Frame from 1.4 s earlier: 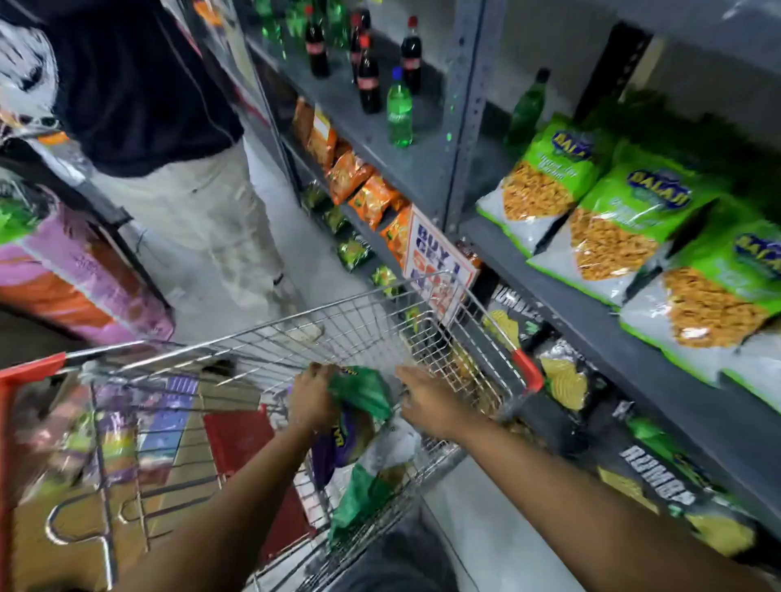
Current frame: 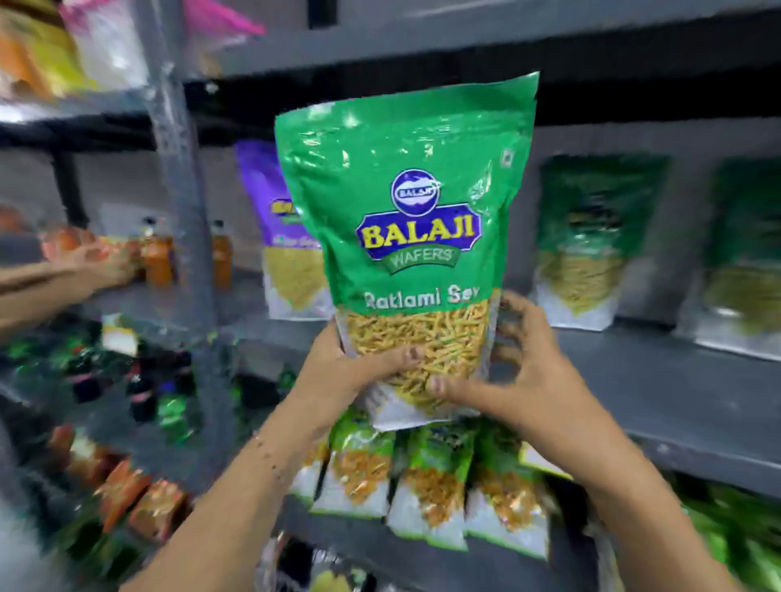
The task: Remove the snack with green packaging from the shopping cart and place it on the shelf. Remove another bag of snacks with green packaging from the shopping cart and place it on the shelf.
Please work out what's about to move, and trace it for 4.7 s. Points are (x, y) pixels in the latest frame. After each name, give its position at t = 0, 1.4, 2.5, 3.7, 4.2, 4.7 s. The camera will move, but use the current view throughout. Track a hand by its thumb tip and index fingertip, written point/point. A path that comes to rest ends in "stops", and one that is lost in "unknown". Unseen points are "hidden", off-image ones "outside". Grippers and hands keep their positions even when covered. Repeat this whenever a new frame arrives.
green Balaji Ratlami Sev bag: (412, 254) outside stops
green Balaji Ratlami Sev bag: hidden hidden outside (188, 548) (422, 254) (582, 255)
left hand: (415, 360)/(396, 323) (625, 313)/(600, 295) outside (150, 532)/(58, 486) (420, 374)/(400, 342) (547, 324)/(541, 304)
right hand: (433, 391)/(478, 299) (665, 343)/(707, 291) outside (277, 541)/(289, 535) (485, 315)/(479, 342) (595, 312)/(622, 287)

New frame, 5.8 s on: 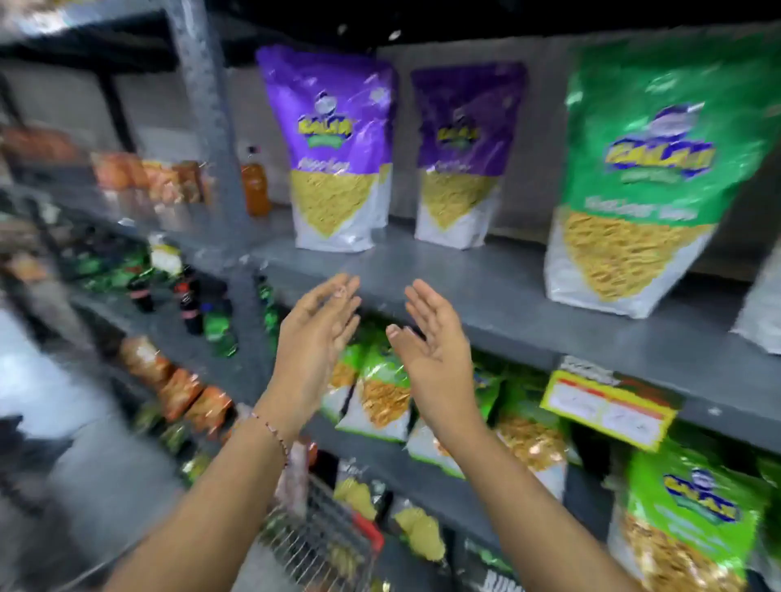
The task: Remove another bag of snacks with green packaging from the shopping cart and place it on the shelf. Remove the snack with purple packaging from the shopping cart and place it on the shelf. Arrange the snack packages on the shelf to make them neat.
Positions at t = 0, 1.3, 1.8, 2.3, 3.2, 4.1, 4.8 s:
green Balaji Ratlami Sev bag: (764, 299) (764, 299) (764, 299) (764, 299) (764, 299) outside outside
purple Balaji Aloo Sev bag: hidden outside (133, 504) (316, 166) (424, 166) stops
left hand: (344, 296)/(350, 282) outside (57, 498)/(79, 492) (251, 195)/(257, 198) (429, 239)/(422, 215) outside outside
right hand: (393, 334)/(412, 290) outside (193, 531)/(191, 455) (328, 271)/(362, 212) (427, 229)/(463, 206) outside outside

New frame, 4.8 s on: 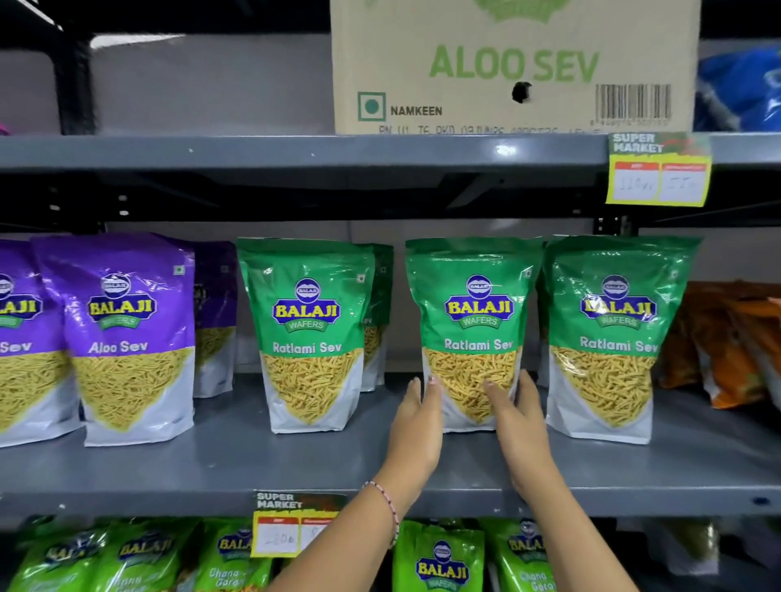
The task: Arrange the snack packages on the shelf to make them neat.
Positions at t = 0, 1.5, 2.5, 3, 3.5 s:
green Balaji Ratlami Sev bag: (309, 334) (336, 333) stops
purple Balaji Aloo Sev bag: (126, 338) (126, 338) (148, 334) stops
left hand: (434, 375)/(422, 368) (241, 373)/(260, 380) (111, 375)/(127, 369) (95, 380)/(87, 351) (298, 360)/(319, 357)
right hand: (488, 381)/(510, 358) (340, 387)/(368, 370) (142, 403)/(188, 370) (274, 381)/(283, 354) (343, 395)/(373, 368)

